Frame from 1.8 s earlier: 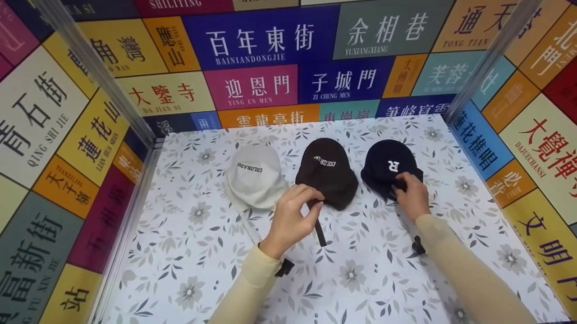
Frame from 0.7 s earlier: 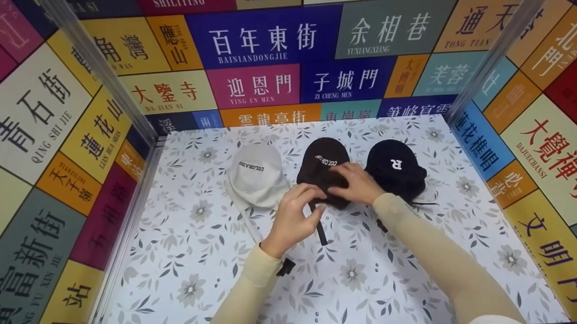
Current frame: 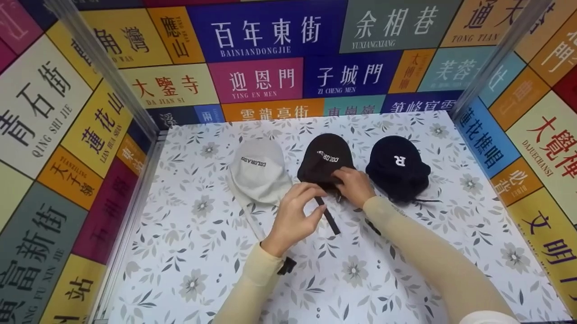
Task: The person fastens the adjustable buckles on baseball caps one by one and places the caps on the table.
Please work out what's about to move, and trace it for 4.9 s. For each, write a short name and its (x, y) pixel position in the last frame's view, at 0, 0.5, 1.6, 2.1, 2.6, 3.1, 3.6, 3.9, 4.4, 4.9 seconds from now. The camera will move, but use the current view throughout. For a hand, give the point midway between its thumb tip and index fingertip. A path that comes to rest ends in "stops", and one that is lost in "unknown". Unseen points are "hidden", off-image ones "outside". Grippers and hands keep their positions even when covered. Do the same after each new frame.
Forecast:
brown baseball cap: (325, 163) (327, 160) (339, 161) (340, 175) (340, 180) (337, 179) (338, 175) (342, 176) (346, 173) (345, 171)
left hand: (330, 196) (327, 197) (334, 200) (355, 209) (368, 215) (364, 209) (362, 203) (364, 194) (365, 185) (365, 186)
right hand: (339, 175) (347, 152) (365, 149) (365, 159) (358, 164) (356, 162) (352, 153) (355, 145) (384, 157) (381, 174)

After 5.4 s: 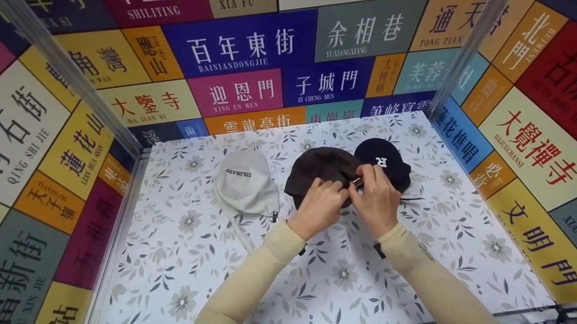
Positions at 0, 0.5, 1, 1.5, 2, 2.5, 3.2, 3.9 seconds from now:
left hand: (346, 194) (347, 192) (349, 183) (342, 175) (342, 175) (344, 176) (349, 181) (350, 181)

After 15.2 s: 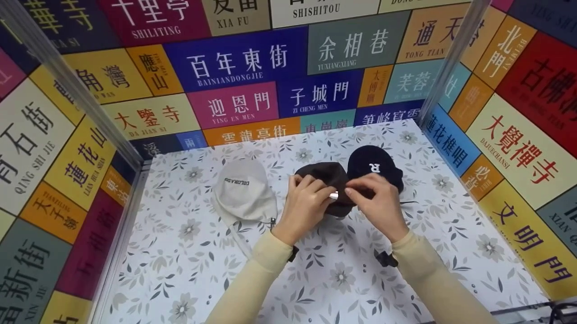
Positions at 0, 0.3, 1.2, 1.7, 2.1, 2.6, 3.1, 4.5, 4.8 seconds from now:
brown baseball cap: (322, 188) (322, 189) (321, 189) (322, 189) (323, 189) (321, 191) (321, 195) (319, 207) (321, 205)
left hand: (340, 189) (341, 188) (340, 189) (342, 189) (343, 190) (344, 190) (346, 192) (344, 212) (345, 212)
right hand: (350, 185) (343, 191) (344, 193) (347, 193) (346, 189) (343, 191) (343, 194) (332, 195) (334, 193)

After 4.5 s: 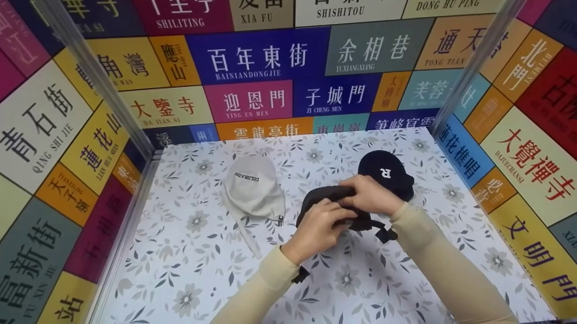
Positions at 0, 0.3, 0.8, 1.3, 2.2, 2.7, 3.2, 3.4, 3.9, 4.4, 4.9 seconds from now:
brown baseball cap: (332, 207) (334, 206) (332, 171) (321, 148) (319, 168) (322, 169) (319, 170) (319, 170) (324, 170) stops
left hand: (357, 214) (358, 214) (348, 200) (338, 200) (318, 202) (316, 203) (315, 199) (316, 197) (320, 197) (316, 180) (276, 162)
right hand: (344, 197) (347, 195) (350, 160) (335, 134) (334, 175) (333, 182) (330, 168) (333, 157) (363, 169) (375, 179) (379, 193)

